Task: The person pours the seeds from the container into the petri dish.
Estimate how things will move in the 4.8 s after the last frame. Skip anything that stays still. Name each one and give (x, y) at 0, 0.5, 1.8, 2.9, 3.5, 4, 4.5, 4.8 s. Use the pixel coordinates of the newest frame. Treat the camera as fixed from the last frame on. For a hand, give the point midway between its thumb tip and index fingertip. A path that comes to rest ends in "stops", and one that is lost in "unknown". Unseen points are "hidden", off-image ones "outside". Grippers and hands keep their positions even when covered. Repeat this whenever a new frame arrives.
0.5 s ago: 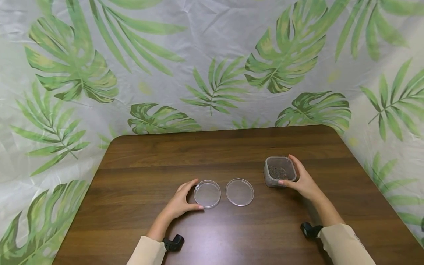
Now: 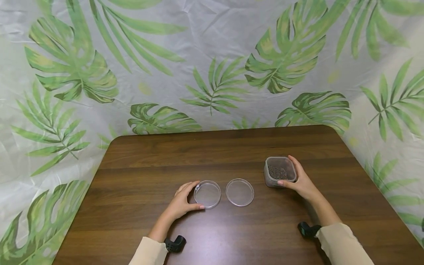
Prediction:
clear square plastic seed container: (280, 172) (280, 172) (271, 168) (233, 178) (222, 179) (219, 180) stops
right hand: (286, 168) (286, 169) (276, 164) (234, 175) (223, 177) (219, 178) (215, 180) (215, 181)

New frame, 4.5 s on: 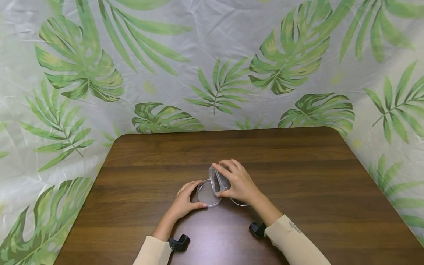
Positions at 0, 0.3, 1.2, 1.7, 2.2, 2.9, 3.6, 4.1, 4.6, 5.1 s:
clear square plastic seed container: (220, 180) (219, 180) (217, 180) (216, 182) (216, 182) (223, 177) (233, 173) (245, 171) (267, 169) (279, 171)
right hand: (218, 179) (217, 180) (215, 181) (214, 183) (215, 183) (226, 175) (240, 171) (253, 170) (275, 168) (286, 169)

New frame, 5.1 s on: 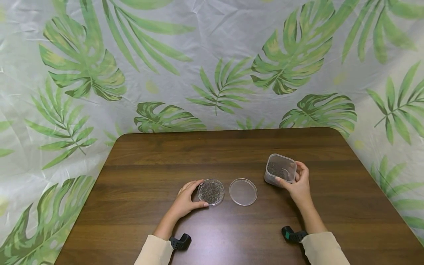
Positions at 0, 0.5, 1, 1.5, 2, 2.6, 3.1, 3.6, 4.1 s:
right hand: (288, 169) (291, 170) (294, 167) (284, 167) (260, 179) (252, 188) (250, 190) (248, 191) (244, 191)

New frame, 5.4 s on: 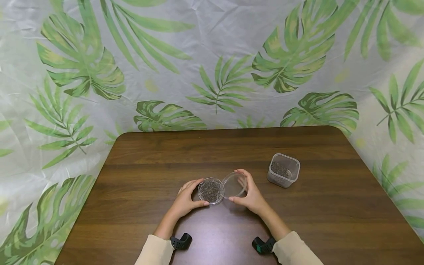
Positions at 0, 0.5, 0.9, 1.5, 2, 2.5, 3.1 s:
clear round petri dish lid: (233, 185) (235, 187) (231, 186) (219, 187) (212, 189) stops
right hand: (236, 183) (236, 180) (231, 182) (221, 185) (214, 187) (214, 188) (218, 187)

